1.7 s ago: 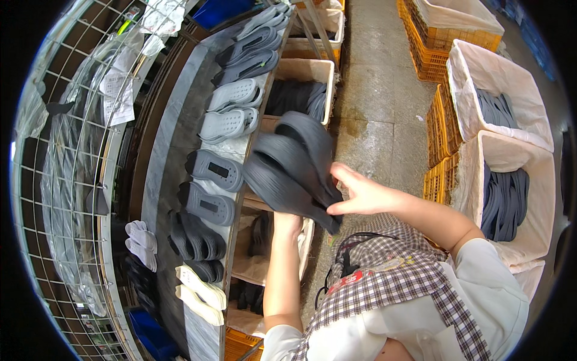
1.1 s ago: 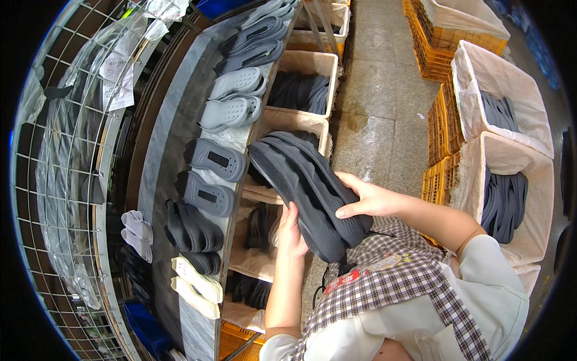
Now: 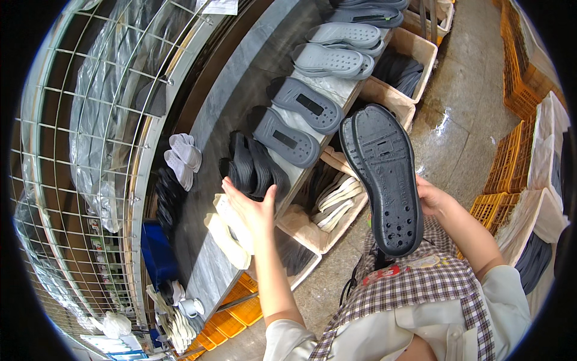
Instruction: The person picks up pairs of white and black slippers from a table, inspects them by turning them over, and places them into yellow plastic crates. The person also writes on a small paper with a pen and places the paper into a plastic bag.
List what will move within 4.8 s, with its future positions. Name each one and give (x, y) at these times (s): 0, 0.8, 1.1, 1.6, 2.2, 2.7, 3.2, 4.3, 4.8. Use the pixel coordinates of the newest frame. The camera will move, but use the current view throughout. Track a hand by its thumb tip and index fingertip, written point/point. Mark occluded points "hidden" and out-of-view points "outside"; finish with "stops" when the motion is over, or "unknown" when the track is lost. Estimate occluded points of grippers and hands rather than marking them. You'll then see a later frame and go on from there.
stack of black soles: (383, 179) (400, 176) (414, 231) (380, 284) (326, 339) outside outside outside outside
left hand: (274, 186)/(226, 178) (421, 254)/(413, 228) (375, 222)/(334, 172) (352, 310)/(338, 284) (338, 360)/(323, 354) outside outside unknown
right hand: (407, 196)/(390, 165) (419, 193)/(405, 161) (439, 218)/(404, 200) (365, 278)/(361, 264) (303, 338)/(310, 334) (303, 333)/(306, 330) (313, 323)/(315, 319) (337, 290)/(338, 288) (358, 254)/(359, 252)

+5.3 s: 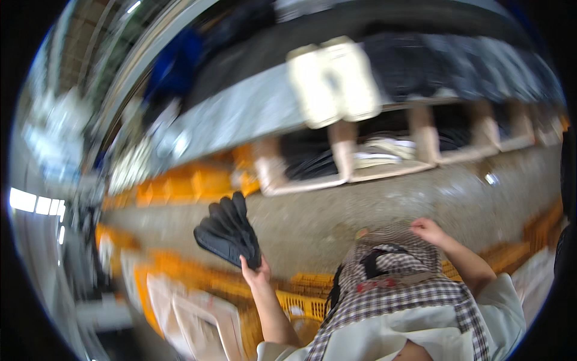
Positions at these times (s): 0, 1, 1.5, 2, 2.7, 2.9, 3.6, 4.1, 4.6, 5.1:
stack of black soles: (230, 232) (457, 88) (453, 94) (458, 98) hidden hidden hidden hidden hidden hidden
stack of white soles: outside outside outside outside outside outside hidden hidden (260, 46) (196, 167)
left hand: (239, 256)/(248, 251) (441, 94)/(429, 79) (434, 93)/(440, 79) (447, 110)/(446, 92) (393, 178)/(396, 161) (356, 194)/(356, 177) (304, 213)/(299, 203) (305, 214)/(299, 211) (262, 153)/(255, 143) (201, 173)/(207, 160)
right hand: (412, 230)/(411, 228) (448, 272)/(447, 273) (421, 254)/(421, 256) (434, 248)/(432, 249) (470, 204)/(469, 203) (446, 163)/(445, 158) (327, 27)/(330, 25) (339, 4)/(338, 6) (323, 49)/(313, 45) (250, 195)/(227, 163)

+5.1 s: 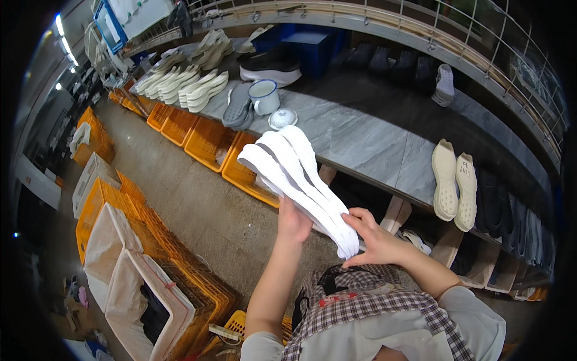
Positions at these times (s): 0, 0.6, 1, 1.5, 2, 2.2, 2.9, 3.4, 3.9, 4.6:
stack of white soles: (302, 188) (290, 210) (299, 209) (312, 209) (319, 217) (318, 216) (314, 219) (317, 227) (312, 225) (314, 231)
left hand: (285, 188)/(298, 172) (280, 202)/(296, 185) (287, 207)/(298, 190) (309, 222)/(300, 198) (309, 219)/(310, 204) (306, 221)/(305, 206) (302, 227)/(288, 206) (300, 227)/(294, 206) (273, 239)/(297, 225) (283, 227)/(294, 213)
right hand: (347, 268)/(345, 213) (337, 280)/(327, 215) (325, 237)/(323, 205) (332, 252)/(332, 217) (350, 217)/(335, 210) (348, 226)/(335, 215) (343, 237)/(333, 222) (341, 229)/(329, 223) (361, 220)/(333, 205) (347, 245)/(323, 222)

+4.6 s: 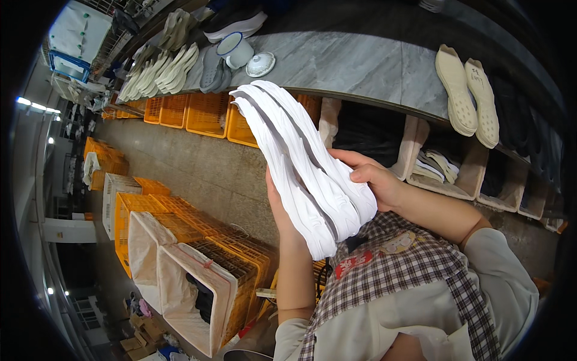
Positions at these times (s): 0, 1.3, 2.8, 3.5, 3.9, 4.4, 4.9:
stack of white soles: (305, 170) (357, 146) hidden (494, 96) stops
stack of white soles: (432, 5) (432, 5) hidden (399, 57) (304, 133) (298, 151) (298, 142)
left hand: (279, 173)/(290, 155) (350, 150)/(323, 132) (359, 172)/(355, 171) (365, 98)/(352, 90) (277, 134)/(297, 111) (276, 147)/(298, 128) (288, 156)/(294, 133)
right hand: (352, 178)/(321, 156) (368, 166)/(364, 132) (439, 20)/(443, 23) (454, 97)/(441, 63) (371, 209)/(348, 143) (360, 228)/(325, 146) (337, 179)/(325, 130)

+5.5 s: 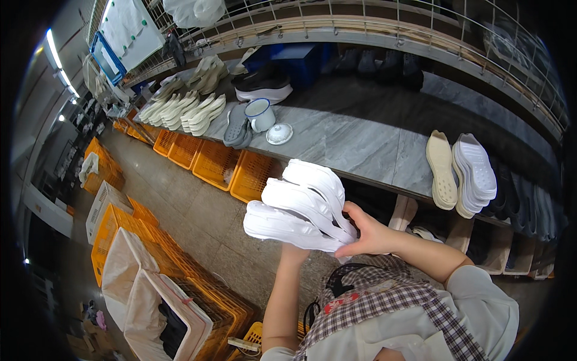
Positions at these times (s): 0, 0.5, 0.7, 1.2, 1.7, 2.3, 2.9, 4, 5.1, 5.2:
stack of white soles: (302, 208) (308, 214) (305, 220) (309, 211) (306, 222) (309, 222) (396, 187) (475, 163) stops
stack of black soles: (412, 72) (412, 72) (412, 72) (412, 72) (412, 72) (412, 72) (412, 72) (412, 72) (326, 101) (305, 105)
left hand: (315, 220)/(305, 201) (295, 217)/(305, 204) (293, 224)/(306, 213) (278, 241)/(302, 224) (290, 235)/(299, 227) (292, 233)/(302, 226) (347, 224)/(337, 206) (280, 237)/(281, 236) (275, 185)/(280, 171) (273, 181)/(276, 165)
right hand: (338, 256)/(331, 207) (345, 213)/(330, 210) (342, 233)/(330, 222) (377, 199)/(345, 199) (361, 223)/(333, 223) (373, 222)/(344, 218) (402, 198)/(393, 183) (420, 100)/(421, 102) (388, 159)/(382, 144) (371, 163)/(368, 147)

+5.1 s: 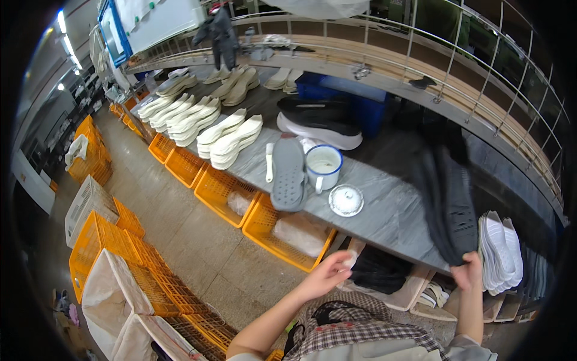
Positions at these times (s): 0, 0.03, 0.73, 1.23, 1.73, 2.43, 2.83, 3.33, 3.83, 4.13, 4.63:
stack of black soles: (448, 203) (431, 204) (246, 262) (252, 264) (261, 294) (260, 290) (273, 283) (388, 256) (473, 242) (472, 240) (460, 227)
left hand: (348, 275)/(350, 255) (350, 274)/(349, 249) (253, 258)/(268, 235) (254, 261)/(265, 247) (249, 278)/(259, 267) (250, 283)/(263, 271) (265, 278)/(273, 264) (382, 260)/(369, 232) (414, 262)/(413, 250) (388, 260)/(388, 254) (350, 266)/(348, 264)
right hand: (467, 260)/(462, 240) (457, 266)/(451, 243) (305, 339)/(297, 279) (286, 307)/(283, 260) (292, 274)/(270, 266) (296, 311)/(282, 276) (314, 311)/(299, 275) (388, 280)/(412, 248) (477, 239)/(471, 243) (476, 215)/(479, 208) (449, 155)/(453, 153)

